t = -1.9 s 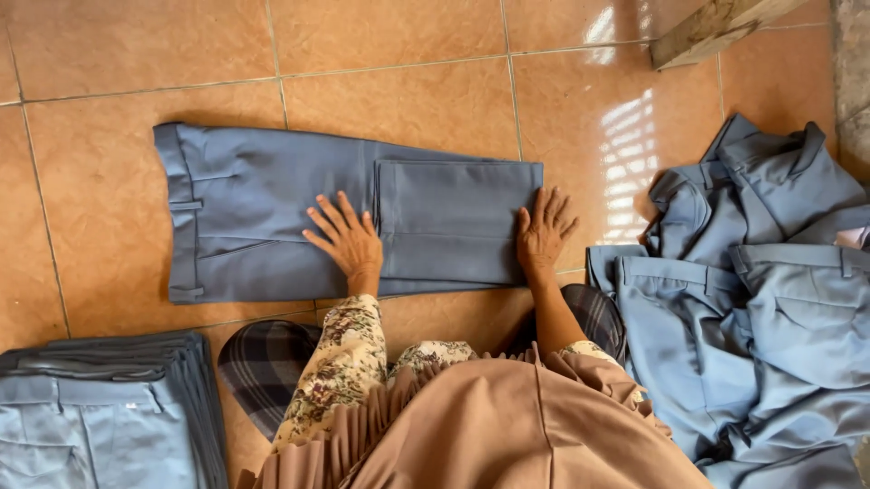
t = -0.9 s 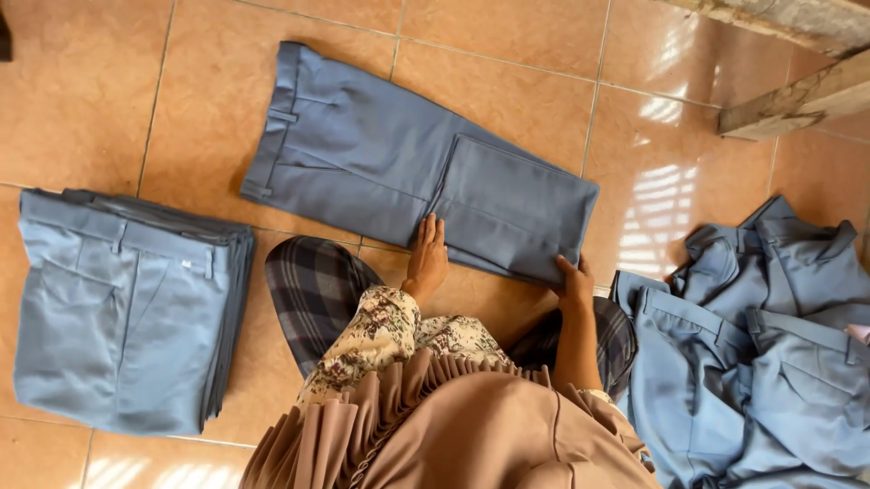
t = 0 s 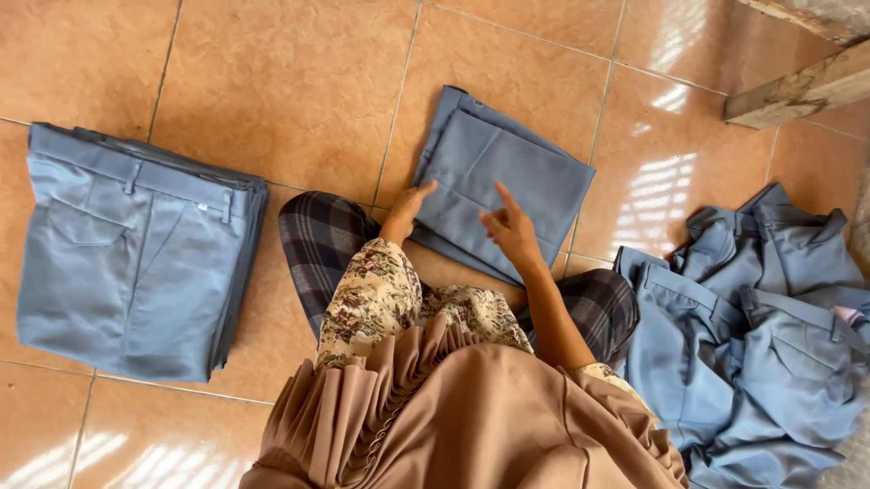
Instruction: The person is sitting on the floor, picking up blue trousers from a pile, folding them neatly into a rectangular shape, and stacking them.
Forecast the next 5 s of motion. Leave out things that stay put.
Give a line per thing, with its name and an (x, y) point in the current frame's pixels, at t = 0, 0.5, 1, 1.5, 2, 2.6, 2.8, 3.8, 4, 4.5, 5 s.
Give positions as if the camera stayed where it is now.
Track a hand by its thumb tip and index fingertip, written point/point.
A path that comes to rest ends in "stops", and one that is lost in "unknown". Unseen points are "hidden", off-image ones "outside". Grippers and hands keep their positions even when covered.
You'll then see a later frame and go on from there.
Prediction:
blue trousers: (503, 183) (497, 182) (497, 206) (498, 211) (501, 209) (441, 196) (453, 182) (480, 185) (470, 200) (466, 188) (5, 265)
left hand: (431, 178)/(421, 186) (429, 204)/(416, 167) (420, 191)/(398, 167) (450, 178)/(453, 150) (436, 219)/(404, 201) (424, 191)/(393, 177) (487, 153)/(443, 131) (468, 249)/(443, 248) (455, 259)/(429, 253) (401, 210)/(404, 201) (58, 356)/(10, 344)
right hand: (483, 216)/(500, 189) (511, 241)/(534, 218) (547, 231)/(569, 220) (568, 201)/(585, 182) (486, 284)/(521, 245) (476, 272)/(470, 240) (472, 257)/(472, 242) (521, 221)/(518, 225) (543, 207)/(543, 212) (556, 143)/(553, 148) (165, 151)/(187, 135)

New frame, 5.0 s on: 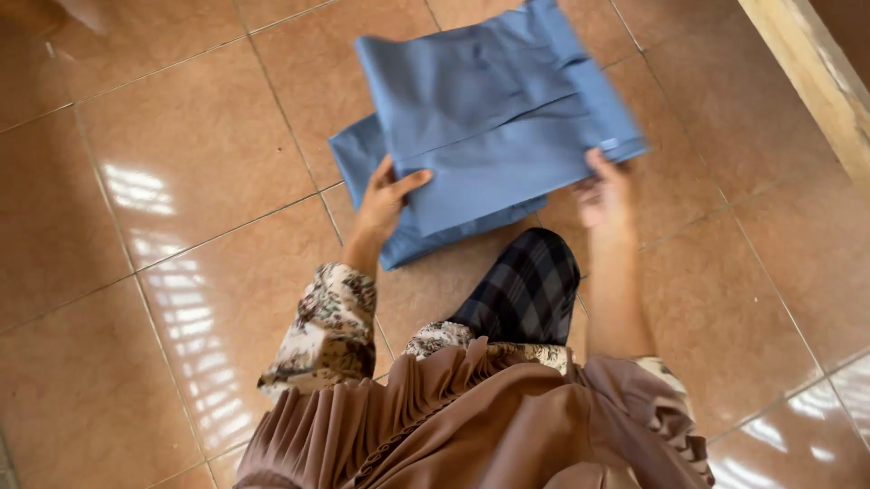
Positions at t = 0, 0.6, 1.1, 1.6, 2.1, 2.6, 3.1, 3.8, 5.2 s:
blue trousers: (492, 120) (427, 177) (421, 166) (412, 194) stops
left hand: (437, 180)/(417, 147) (375, 233)/(354, 216) (426, 209)/(419, 183) (582, 267)/(591, 244) outside outside outside outside outside
right hand: (600, 150)/(606, 152) (493, 204)/(517, 193) (481, 211)/(485, 183) (599, 291)/(626, 274) outside outside outside outside outside

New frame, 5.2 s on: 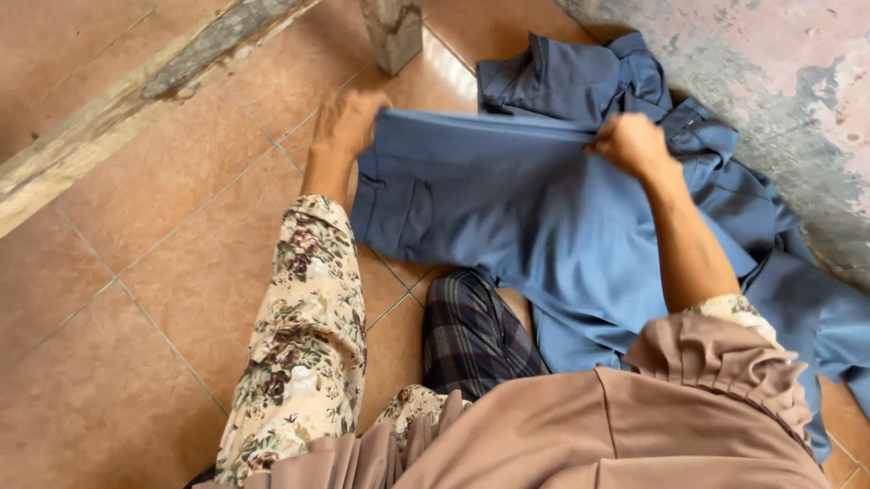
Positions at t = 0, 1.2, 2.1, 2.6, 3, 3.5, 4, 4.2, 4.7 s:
blue trousers: (551, 204) (296, 337) (280, 338) (185, 380) (258, 350) (260, 349) (255, 350) (259, 349) (258, 374)
left hand: (368, 119)/(381, 110) outside (169, 398)/(207, 379) outside (190, 452)/(161, 467) (317, 378)/(312, 374) (312, 386)/(305, 380) (324, 382)/(315, 375) (315, 351)/(314, 341)
right hand: (591, 147)/(598, 147) (326, 366)/(331, 369) (434, 237)/(432, 241) (388, 247)/(377, 246) (451, 257)/(432, 254) (437, 260)/(444, 246) (442, 269)/(442, 252) (437, 271)/(436, 248) (392, 284)/(383, 263)

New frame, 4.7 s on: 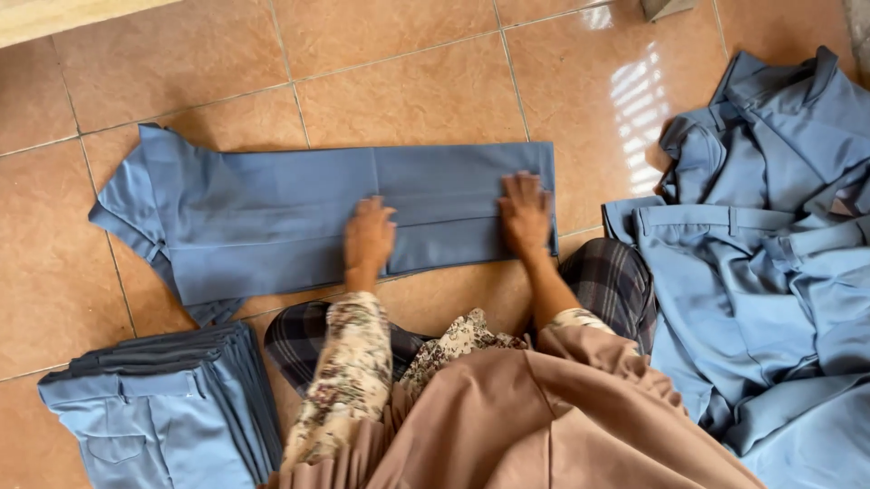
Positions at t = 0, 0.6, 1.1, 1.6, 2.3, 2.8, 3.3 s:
blue trousers: (326, 217) (318, 221) (312, 217) (368, 198) (338, 212) (341, 210) (356, 218)
left hand: (389, 225)/(391, 215) (369, 201)/(356, 176) (376, 248)/(357, 231) (460, 229)/(447, 211) (376, 210)/(391, 223) (425, 228)/(414, 204) (418, 199)/(403, 174)
right hand: (496, 202)/(499, 178) (505, 189)/(508, 162) (513, 217)/(537, 208) (612, 150)/(615, 133) (420, 221)/(427, 191) (451, 209)/(456, 185) (522, 175)/(536, 148)

